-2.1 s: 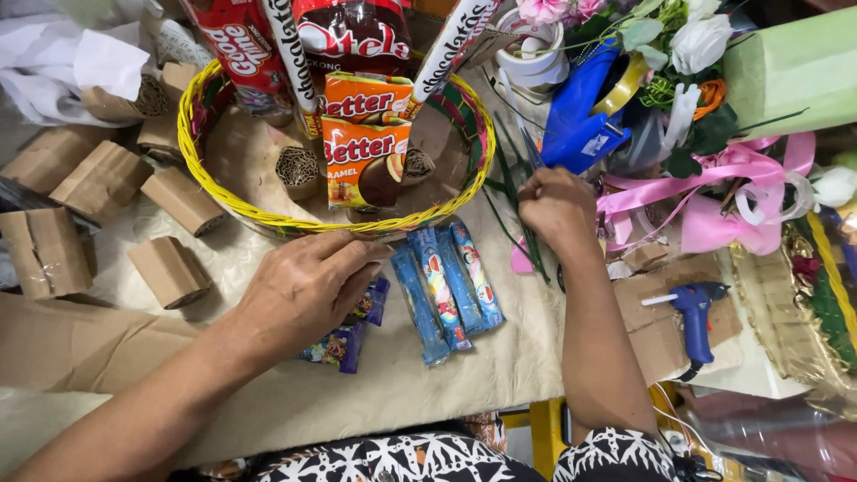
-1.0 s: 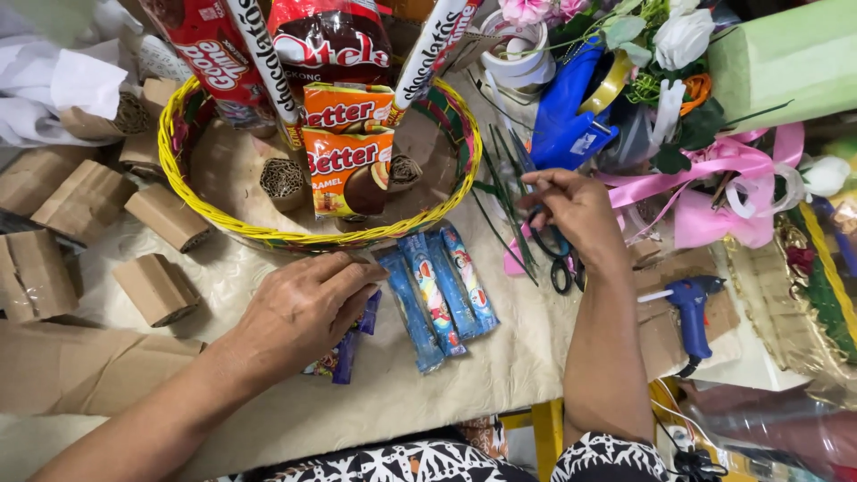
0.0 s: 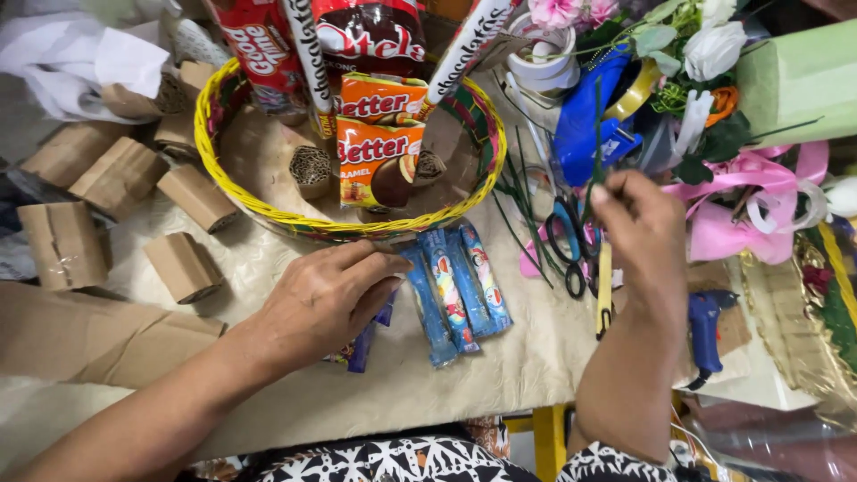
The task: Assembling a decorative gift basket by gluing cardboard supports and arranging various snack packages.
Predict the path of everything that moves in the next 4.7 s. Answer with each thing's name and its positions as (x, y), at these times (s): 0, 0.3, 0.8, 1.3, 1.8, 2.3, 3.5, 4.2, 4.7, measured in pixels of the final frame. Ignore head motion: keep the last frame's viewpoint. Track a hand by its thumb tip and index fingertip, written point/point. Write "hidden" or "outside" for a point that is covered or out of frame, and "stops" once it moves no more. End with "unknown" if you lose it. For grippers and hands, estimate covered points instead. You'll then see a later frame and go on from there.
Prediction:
green wrapped stick: (597, 154) (422, 245) (378, 253) (388, 268) (388, 273) (396, 277) (397, 266) (385, 257) (386, 256)
left hand: (400, 280)/(407, 269) (395, 275)/(407, 238) (371, 240)/(389, 233) (382, 253)/(388, 253) (386, 259)/(388, 259) (396, 267)/(394, 264) (396, 270)/(396, 255) (388, 254)/(391, 244) (394, 260)/(393, 242)
right hand: (595, 194)/(590, 200) (454, 271)/(448, 277) (417, 266)/(401, 280) (408, 274)/(415, 275) (411, 278)/(403, 270) (419, 272)/(426, 278) (406, 264)/(401, 288) (399, 267)/(386, 284) (397, 263)/(384, 278)

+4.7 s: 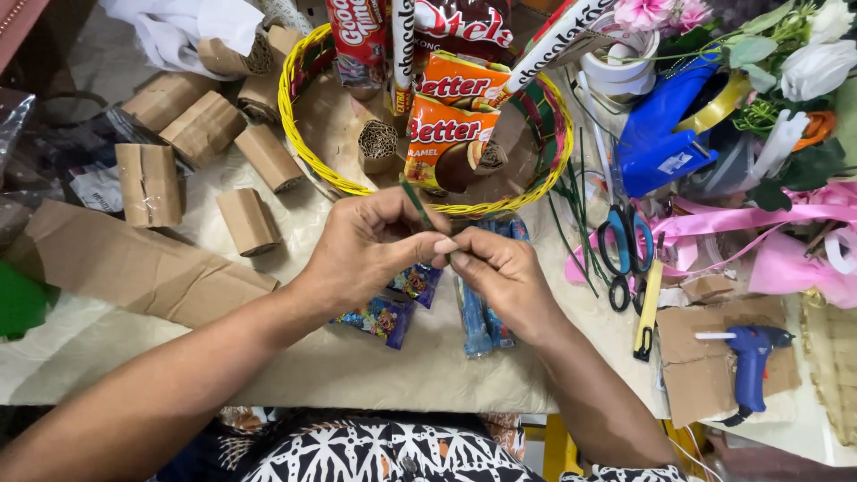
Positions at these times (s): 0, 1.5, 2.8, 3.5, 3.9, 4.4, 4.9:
green wrapped stick: (439, 238) (414, 200) (401, 205) (399, 209) (404, 199) (395, 205) (381, 176)
left hand: (447, 243)/(449, 225) (439, 224)/(453, 204) (438, 225)/(439, 212) (445, 224)/(461, 197) (434, 218)/(447, 203) (443, 230)/(467, 203) (420, 208)/(430, 193)
right hand: (448, 246)/(434, 259) (451, 262)/(444, 275) (457, 240)/(451, 273) (465, 230)/(468, 260) (469, 222)/(470, 258) (464, 225)/(462, 254) (519, 198)/(456, 223)

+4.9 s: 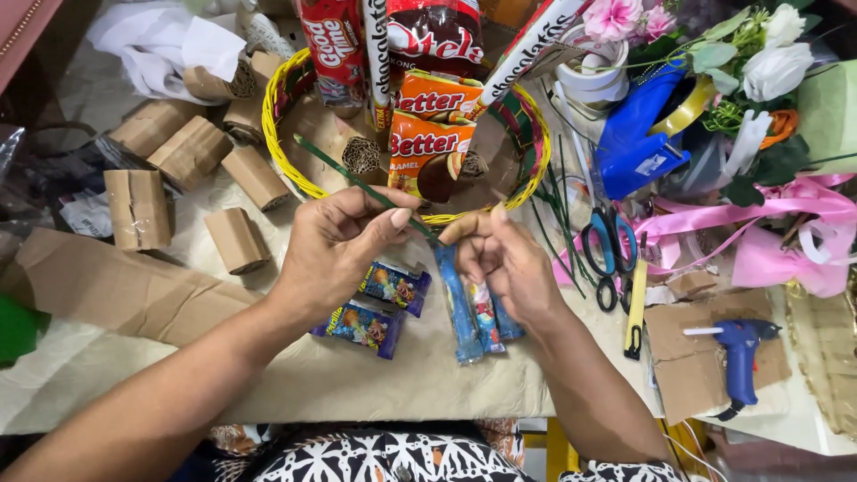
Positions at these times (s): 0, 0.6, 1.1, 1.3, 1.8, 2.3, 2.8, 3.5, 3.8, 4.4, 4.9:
green wrapped stick: (367, 189) (387, 203) (414, 225) (472, 209) (505, 234) (439, 202) (429, 193) (411, 176) (402, 168) hidden hidden
purple vanilla snack packet: (394, 285) (394, 285) (394, 285) (394, 285) (390, 293) (410, 217) (408, 226) (371, 134) (315, 102) (344, 134) (344, 130)
purple vanilla snack packet: (359, 327) (359, 327) (359, 327) (359, 327) (351, 343) stops
left hand: (406, 218)/(415, 203) (415, 228)/(427, 210) (435, 254)/(439, 233) (383, 278)/(386, 253) (372, 309)/(373, 262) (394, 233)/(385, 138) (394, 233)/(382, 220) (402, 179)/(399, 161) (344, 126)/(348, 119) (337, 154)/(314, 154) (347, 148)/(320, 155)
right hand: (502, 205)/(443, 232) (445, 249)/(444, 271) (459, 257)/(446, 209) (520, 246)/(484, 200) (523, 244)/(498, 245) (482, 234)/(466, 233) (470, 246)/(444, 253) (419, 185)/(414, 202) (429, 170)/(412, 141) (449, 168)/(425, 155) (461, 162)/(437, 148)

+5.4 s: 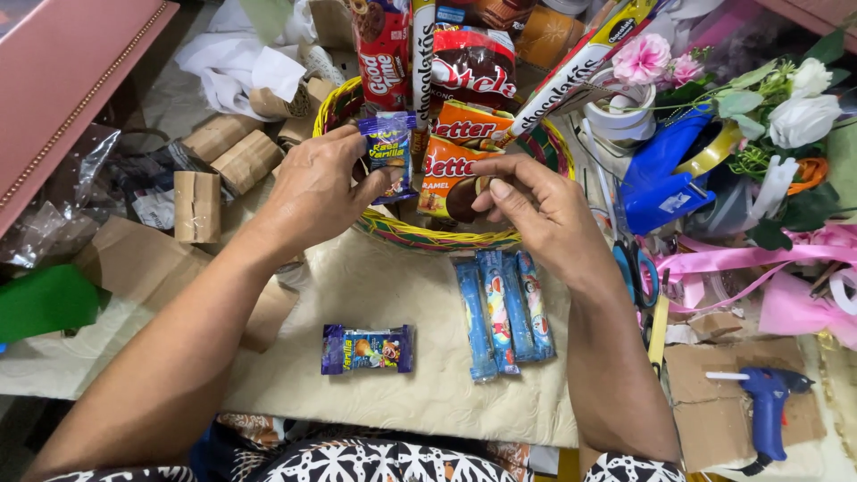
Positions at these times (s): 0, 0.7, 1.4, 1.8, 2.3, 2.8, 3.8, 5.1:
purple vanilla snack packet: (388, 157) (396, 160) (382, 146) (399, 175) (436, 185) (450, 225) (471, 251) (472, 245)
left hand: (387, 173)/(359, 176) (395, 177)/(363, 179) (392, 164)/(357, 170) (418, 188)/(413, 180) (453, 218)/(450, 185) (458, 231)/(471, 182) (465, 273)/(487, 229) (486, 287)/(494, 248)
right hand: (493, 181)/(469, 166) (488, 185)/(465, 174) (480, 193)/(457, 180) (435, 250)/(432, 188) (474, 217)/(473, 188) (528, 273)/(504, 232) (523, 306)/(516, 297) (501, 266)/(488, 287)

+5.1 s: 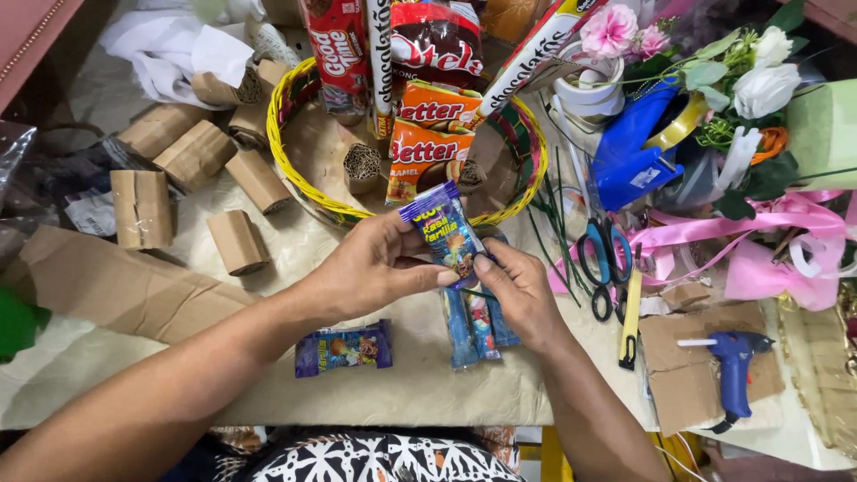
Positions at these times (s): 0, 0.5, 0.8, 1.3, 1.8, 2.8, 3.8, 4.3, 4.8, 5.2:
purple vanilla snack packet: (446, 236) (447, 234) (452, 229) (442, 237) (441, 239) (441, 240) (439, 239) (435, 238) (427, 225) (422, 219)
left hand: (462, 279)/(469, 237) (450, 259)/(465, 226) (449, 239)/(465, 211) (438, 240)/(447, 207) (436, 243)/(447, 212) (440, 246)/(450, 213) (438, 245)/(449, 215) (432, 242)/(446, 213) (423, 223)/(438, 204) (419, 216)/(432, 206)
right hand: (477, 255)/(465, 278) (483, 256)/(462, 274) (484, 253)/(459, 269) (512, 248)/(489, 256) (671, 147)/(667, 176) (685, 151)/(674, 160) (653, 172)/(639, 190) (645, 175)/(629, 195) (650, 190)/(641, 211) (466, 242)/(491, 266)

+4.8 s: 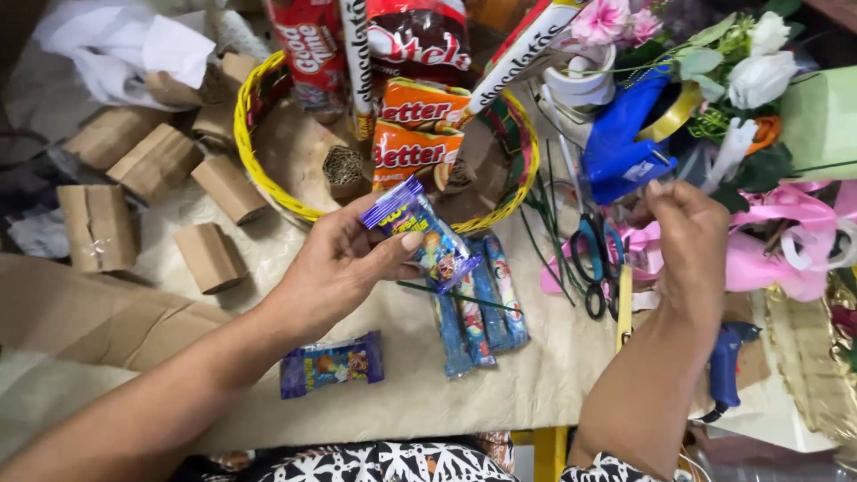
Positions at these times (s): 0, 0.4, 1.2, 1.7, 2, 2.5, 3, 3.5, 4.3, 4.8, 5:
purple vanilla snack packet: (420, 236) (415, 230) (412, 230) (405, 227) (399, 225) (400, 224) (390, 224) (378, 191) (429, 262) (443, 277) (438, 279)
blue hot glue gun: (727, 349) (727, 349) (727, 349) (727, 349) (727, 349) (727, 349) (727, 349) (727, 349) (720, 348) (722, 344) (759, 362)
left hand: (417, 235)/(431, 211) (412, 227)/(425, 214) (415, 230)/(429, 202) (435, 249)/(431, 204) (414, 233)/(415, 199) (401, 226)/(411, 202) (402, 222)/(397, 201) (394, 198)/(380, 169) (431, 288)/(436, 259) (433, 286)/(448, 263) (424, 269)/(442, 274)
right hand: (649, 187)/(640, 209) (464, 256)/(489, 278) (439, 244)/(462, 280) (419, 245)/(445, 267) (420, 248)/(443, 266) (417, 246)/(451, 230) (408, 252)/(447, 255) (468, 282)/(481, 277) (719, 374)/(721, 388) (717, 390)/(745, 375) (738, 400)/(778, 385)

